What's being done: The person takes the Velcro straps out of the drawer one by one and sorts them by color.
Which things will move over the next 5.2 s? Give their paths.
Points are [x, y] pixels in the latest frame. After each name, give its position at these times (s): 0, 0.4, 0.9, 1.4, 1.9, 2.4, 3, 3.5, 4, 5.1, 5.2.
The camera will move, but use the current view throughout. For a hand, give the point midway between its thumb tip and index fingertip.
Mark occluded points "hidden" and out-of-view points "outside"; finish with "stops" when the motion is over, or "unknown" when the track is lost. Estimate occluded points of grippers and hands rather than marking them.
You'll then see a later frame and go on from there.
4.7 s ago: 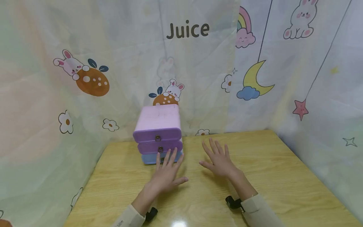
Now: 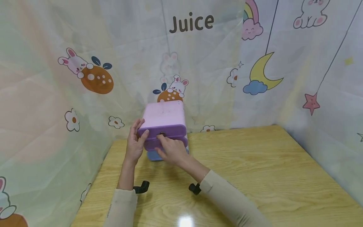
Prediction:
purple top drawer: [162, 131] [162, 131] [162, 131] [163, 131] [163, 132] [163, 132] [163, 134] [162, 137] [162, 140] [161, 147] [161, 147]
right hand: [157, 144] [159, 143] [161, 143] [163, 141] [162, 139] [162, 142] [163, 143] [163, 146] [163, 151] [162, 160] [162, 161]

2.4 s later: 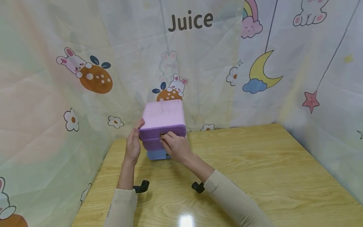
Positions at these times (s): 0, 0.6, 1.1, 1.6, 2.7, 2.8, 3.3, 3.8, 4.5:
purple top drawer: [162, 131] [162, 134] [162, 136] [162, 139] [161, 146] stops
right hand: [161, 141] [163, 142] [163, 145] [163, 150] [161, 159] [161, 160] [159, 159] [158, 156] [162, 141]

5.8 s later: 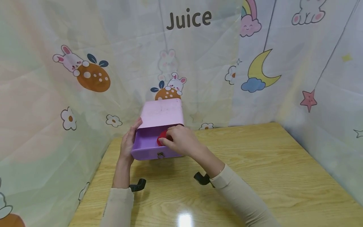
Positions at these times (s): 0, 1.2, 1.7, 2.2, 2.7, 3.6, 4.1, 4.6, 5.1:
red Velcro strap roll: [164, 136] [164, 135] [165, 135] [166, 133] [173, 122] [184, 119] [189, 119] [193, 122] [194, 128]
right hand: [165, 143] [166, 143] [165, 142] [167, 138] [172, 126] [183, 122] [188, 122] [192, 124] [194, 131]

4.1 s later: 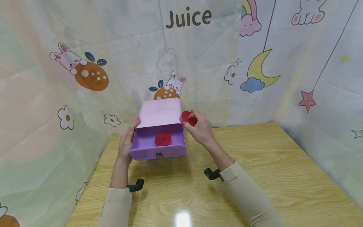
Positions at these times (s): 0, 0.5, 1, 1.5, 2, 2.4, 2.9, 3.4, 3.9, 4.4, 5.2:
red Velcro strap roll: [188, 119] [192, 122] [193, 128] [195, 133] [196, 137] [197, 139] [198, 141] [197, 140] [196, 144] [196, 144] hidden
right hand: [187, 121] [191, 124] [193, 131] [194, 137] [196, 140] [197, 142] [198, 144] [197, 139] [194, 129] [192, 122] [182, 118]

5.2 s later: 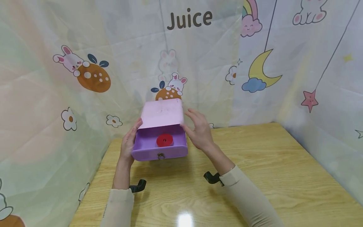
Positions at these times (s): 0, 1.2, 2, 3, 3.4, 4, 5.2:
right hand: [183, 119] [170, 131] [168, 139] [166, 146] [168, 145] [167, 146] [165, 142]

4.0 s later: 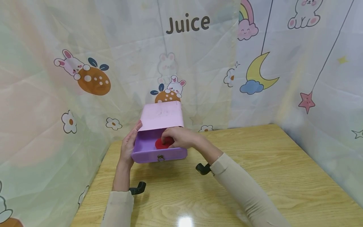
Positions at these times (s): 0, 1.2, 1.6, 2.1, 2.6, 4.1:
red Velcro strap roll: [163, 143] [161, 138] [165, 133] [175, 131] [187, 130] [200, 143]
right hand: [166, 147] [164, 143] [167, 140] [177, 136] [188, 136] [201, 147]

